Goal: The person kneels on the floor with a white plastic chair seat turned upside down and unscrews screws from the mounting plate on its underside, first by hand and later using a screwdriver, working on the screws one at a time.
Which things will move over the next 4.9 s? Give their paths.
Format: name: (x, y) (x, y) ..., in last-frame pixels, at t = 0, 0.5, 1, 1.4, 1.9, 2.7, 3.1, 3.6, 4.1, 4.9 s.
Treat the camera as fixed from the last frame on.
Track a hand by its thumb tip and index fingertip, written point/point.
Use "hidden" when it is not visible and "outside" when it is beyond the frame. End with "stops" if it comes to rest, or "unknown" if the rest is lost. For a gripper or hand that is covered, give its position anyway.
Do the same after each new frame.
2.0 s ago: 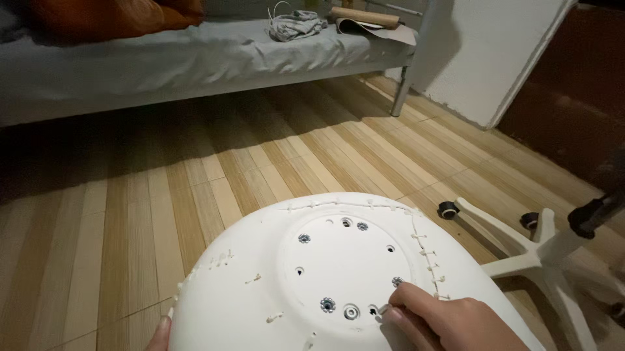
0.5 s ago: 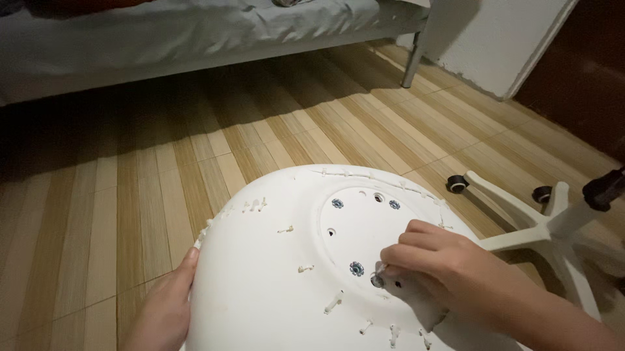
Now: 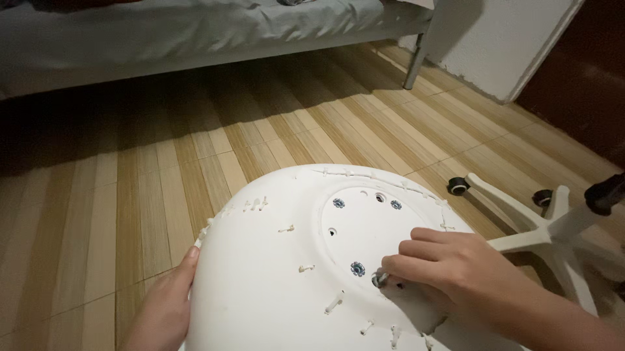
white plastic chair seat: (342, 261) (351, 265) (355, 261) (386, 270) (388, 251) (391, 250) (393, 251) (394, 247) (384, 251) (374, 255)
small metal hex key: (383, 278) (394, 282) (437, 289) (431, 325) (419, 295) (423, 293) (426, 298) (425, 285) (412, 284) hidden
left hand: (196, 243)/(214, 262) (201, 245)/(225, 270) (223, 221)/(249, 243) (279, 202)/(299, 224) (297, 186)/(313, 211) (298, 186)/(314, 211) (296, 190)/(312, 216) (293, 195)/(308, 223) (286, 196)/(301, 227) (278, 192)/(295, 220)
right hand: (400, 283)/(390, 273) (411, 294)/(403, 285) (442, 288)/(446, 293) (441, 330)/(444, 324) (429, 302)/(426, 288) (436, 304)/(445, 300) (428, 305)/(442, 302) (442, 301)/(454, 292) (431, 308)/(433, 287) (411, 256)/(396, 240)

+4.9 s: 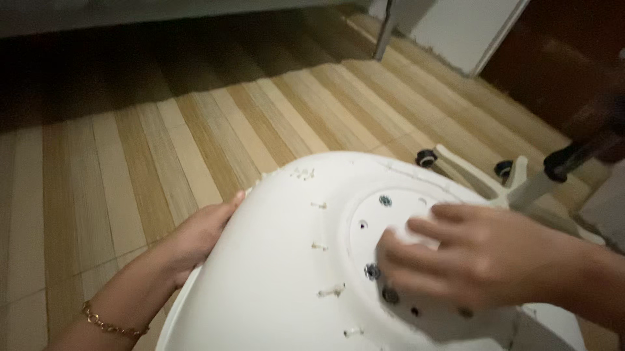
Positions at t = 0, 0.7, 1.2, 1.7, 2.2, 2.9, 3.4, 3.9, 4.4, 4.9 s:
white plastic chair seat: (361, 261) (345, 252) (317, 224) (321, 210) (326, 212) (326, 213) (327, 213) (330, 215) stops
small metal hex key: hidden hidden (408, 176) (404, 171) (341, 264) (327, 245) (329, 245) (332, 248) (348, 242) (338, 253)
left hand: (246, 193)/(267, 224) (207, 203)/(233, 219) (216, 205)/(229, 215) (233, 204)/(245, 213) (317, 262)/(307, 229) (314, 264)/(311, 230) (314, 266)/(314, 231) (319, 267)/(317, 233) stops
right hand: (414, 273)/(396, 256) (483, 212)/(472, 212) (407, 170)/(393, 173) (402, 167)/(394, 171) (341, 270)/(342, 271) (325, 246)/(330, 254) (326, 244)/(320, 259) (333, 253)/(335, 253) (348, 252)/(348, 248) (335, 255)/(336, 258)

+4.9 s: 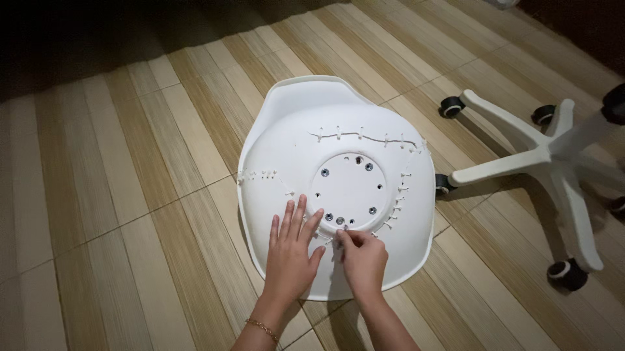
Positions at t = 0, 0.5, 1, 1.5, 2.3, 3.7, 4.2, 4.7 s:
right hand: (341, 231)/(342, 234) (339, 227)/(336, 237) (337, 223)/(330, 236) (366, 232)/(355, 216) (340, 228)/(334, 239) (342, 229)/(334, 240) (339, 221)/(331, 233) (362, 239)/(356, 223)

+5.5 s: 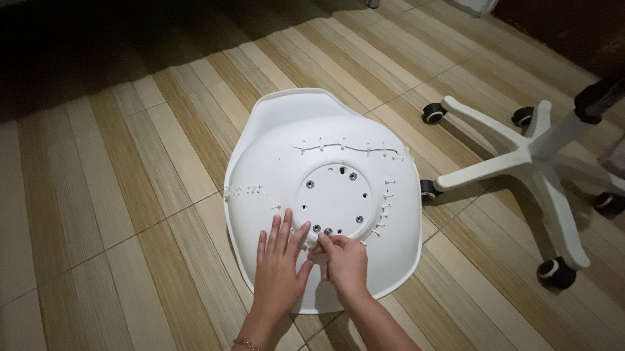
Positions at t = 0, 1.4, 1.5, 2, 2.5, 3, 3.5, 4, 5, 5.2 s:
left hand: (311, 261)/(307, 223) (312, 264)/(308, 222) (312, 263)/(308, 224) (312, 263)/(307, 225) (313, 263)/(308, 225) (313, 266)/(308, 225) (312, 265)/(308, 226) (314, 264)/(309, 227) (310, 267)/(305, 224) (310, 266)/(293, 221)
right hand: (322, 234)/(316, 246) (347, 239)/(334, 230) (344, 239)/(338, 231) (323, 241)/(318, 250) (322, 235)/(316, 250) (343, 241)/(339, 231) (327, 248)/(324, 255) (324, 238)/(316, 249) (327, 228)/(312, 233) (328, 226)/(309, 231)

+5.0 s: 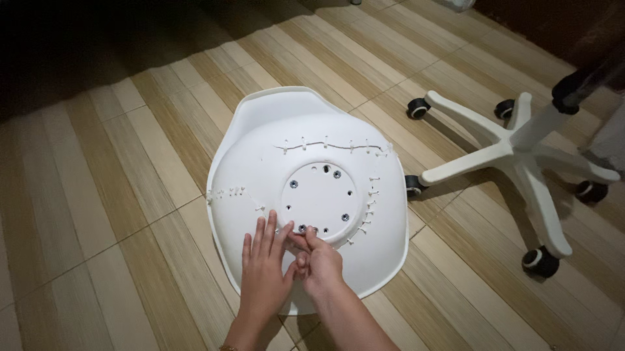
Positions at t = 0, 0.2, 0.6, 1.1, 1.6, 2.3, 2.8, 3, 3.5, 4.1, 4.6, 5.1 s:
small metal hex key: (304, 234) (303, 227) (309, 234) (311, 234) (311, 235) (311, 237) (312, 237) (316, 235) (324, 231) (306, 241) (302, 239) (301, 237)
left hand: (296, 263)/(289, 220) (296, 262)/(277, 217) (299, 261)/(280, 219) stops
right hand: (312, 223)/(297, 229) (313, 221)/(294, 227) (308, 228)/(301, 238) (308, 231)/(305, 240) (336, 236)/(329, 224) (306, 237)/(301, 249) (305, 234)/(305, 243) (321, 242)/(320, 238) (323, 240)/(324, 239) (308, 237)/(300, 244) (307, 232)/(296, 239) (310, 226)/(293, 233)

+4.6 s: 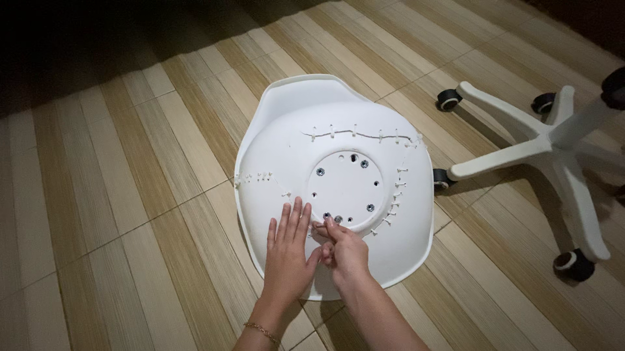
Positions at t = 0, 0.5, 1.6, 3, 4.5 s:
right hand: (331, 218)/(319, 225) (334, 212)/(317, 218) (335, 209)/(322, 210) (333, 219)/(322, 226) (333, 216)/(318, 220)

